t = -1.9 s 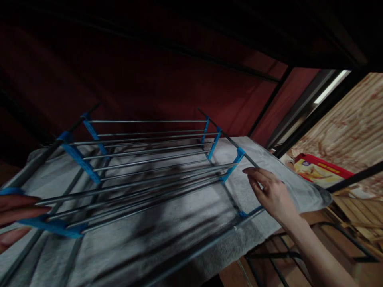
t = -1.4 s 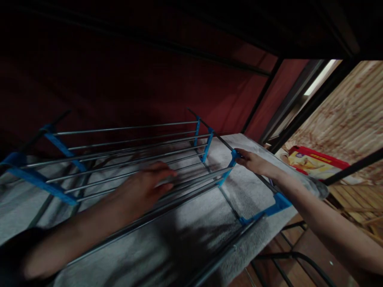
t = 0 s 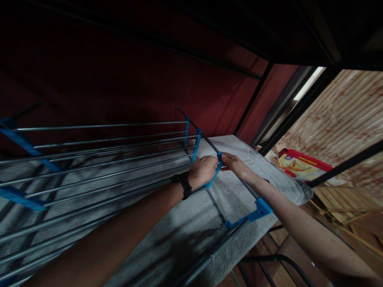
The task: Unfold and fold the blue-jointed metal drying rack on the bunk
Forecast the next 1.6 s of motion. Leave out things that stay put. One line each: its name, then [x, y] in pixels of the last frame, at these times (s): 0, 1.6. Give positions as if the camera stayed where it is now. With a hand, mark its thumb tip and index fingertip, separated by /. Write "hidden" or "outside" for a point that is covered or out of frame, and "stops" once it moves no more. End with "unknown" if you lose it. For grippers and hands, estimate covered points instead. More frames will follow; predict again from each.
blue-jointed metal drying rack: [138, 177] [140, 204]
right hand: [219, 155]/[215, 158] [135, 259]/[119, 251]

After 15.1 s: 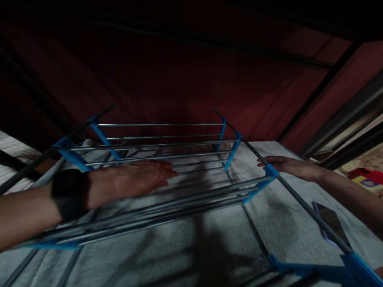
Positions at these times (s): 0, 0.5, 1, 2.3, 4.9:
blue-jointed metal drying rack: [171, 191] [171, 191] [171, 191] [172, 203] [170, 201]

